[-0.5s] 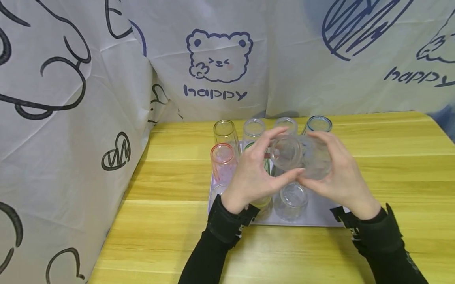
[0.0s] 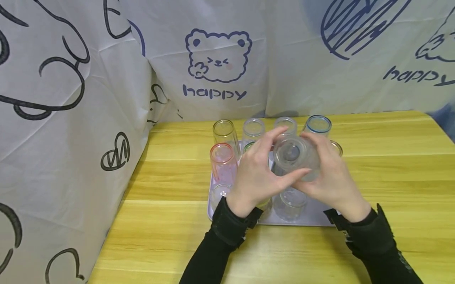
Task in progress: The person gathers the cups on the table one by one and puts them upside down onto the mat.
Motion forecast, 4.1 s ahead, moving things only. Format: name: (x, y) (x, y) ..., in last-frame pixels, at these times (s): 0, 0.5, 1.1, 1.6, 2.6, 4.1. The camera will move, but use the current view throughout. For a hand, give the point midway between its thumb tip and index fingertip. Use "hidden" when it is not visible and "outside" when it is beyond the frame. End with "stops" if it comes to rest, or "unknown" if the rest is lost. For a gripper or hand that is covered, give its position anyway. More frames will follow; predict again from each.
large clear glass cup: (296, 159) (297, 159) (320, 166) (345, 184) (333, 200) (329, 202)
left hand: (292, 150) (294, 152) (275, 162) (253, 182) (240, 190) unknown
right hand: (289, 154) (291, 156) (306, 165) (326, 181) (319, 197) unknown

